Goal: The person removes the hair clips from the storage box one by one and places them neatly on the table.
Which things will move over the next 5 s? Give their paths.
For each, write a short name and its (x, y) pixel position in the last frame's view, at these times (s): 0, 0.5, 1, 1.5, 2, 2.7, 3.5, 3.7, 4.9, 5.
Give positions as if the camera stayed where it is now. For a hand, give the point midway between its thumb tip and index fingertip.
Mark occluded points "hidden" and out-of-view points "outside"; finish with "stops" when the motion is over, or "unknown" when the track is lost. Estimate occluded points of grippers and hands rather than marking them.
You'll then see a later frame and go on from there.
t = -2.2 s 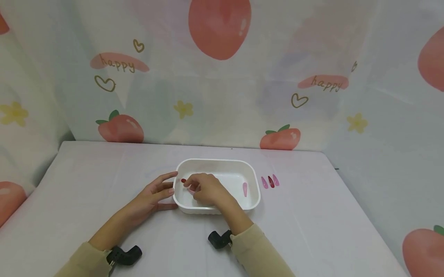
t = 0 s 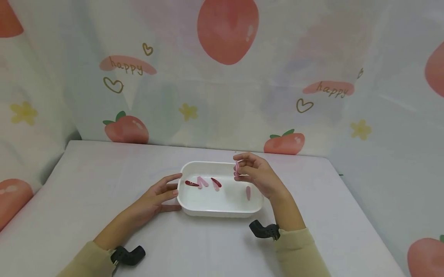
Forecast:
pink hair clip: (237, 168) (260, 172) (276, 173) (282, 179) (285, 184) stops
pink hair clip: (248, 193) (248, 193) (248, 193) (248, 193) (248, 193) (248, 193) (248, 193) (243, 194) (219, 199) (218, 196)
right hand: (243, 164) (267, 164) (283, 164) (290, 169) (292, 175) (286, 165) (240, 175) (234, 178) (227, 196) (226, 193)

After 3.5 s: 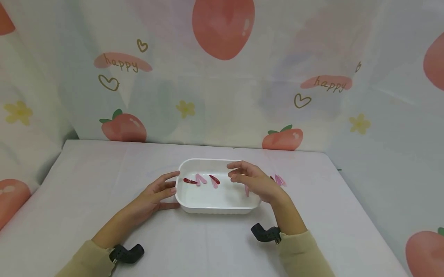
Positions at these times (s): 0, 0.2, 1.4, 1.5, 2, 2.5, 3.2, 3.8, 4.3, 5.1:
pink hair clip: (247, 190) (242, 191) (217, 197) (216, 193) (221, 179) (219, 178) (228, 172) (251, 164) (267, 163) (283, 175)
right hand: (238, 172) (232, 175) (225, 193) (224, 190) (226, 178) (227, 175) (235, 168) (257, 158) (273, 156) (292, 164)

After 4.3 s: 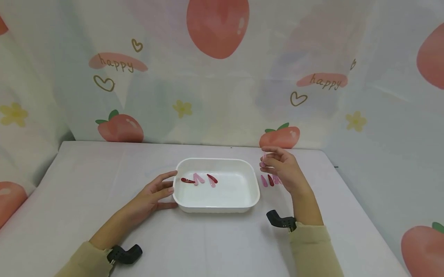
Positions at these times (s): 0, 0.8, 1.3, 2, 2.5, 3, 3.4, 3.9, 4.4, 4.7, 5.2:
pink hair clip: (264, 162) (281, 173) (285, 176) stops
right hand: (270, 154) (289, 162) (292, 167) (293, 170) (278, 155) (245, 161) (227, 162) (221, 163) (217, 173) (219, 176) (221, 182)

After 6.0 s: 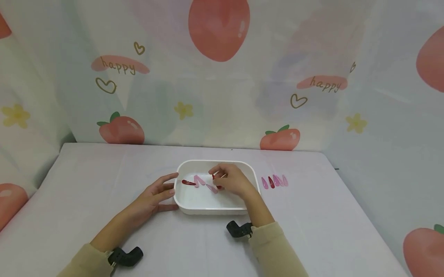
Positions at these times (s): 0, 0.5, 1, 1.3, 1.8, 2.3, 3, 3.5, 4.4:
red hair clip: (216, 182) (222, 171) (233, 163) (244, 165) (262, 164) (272, 167) (290, 175) (291, 180) (290, 182)
right hand: (220, 177) (226, 166) (238, 158) (249, 160) (268, 157) (279, 160) (296, 167) (296, 174) (287, 163)

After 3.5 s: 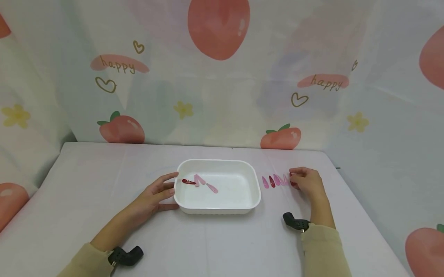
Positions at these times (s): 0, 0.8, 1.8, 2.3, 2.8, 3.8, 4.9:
right hand: (297, 173) (287, 162) (234, 167) (227, 157) (218, 171) (215, 183) (220, 189)

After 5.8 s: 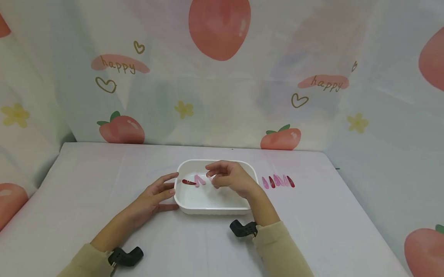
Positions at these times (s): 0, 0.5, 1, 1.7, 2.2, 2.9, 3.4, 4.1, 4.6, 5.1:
light pink hair clip: (213, 179) (223, 172) (242, 163) (265, 166) (264, 175) (290, 175) (298, 180) stops
right hand: (218, 175) (227, 167) (247, 159) (270, 160) (268, 168) (295, 165) (304, 171) (299, 168) (270, 156) (234, 161)

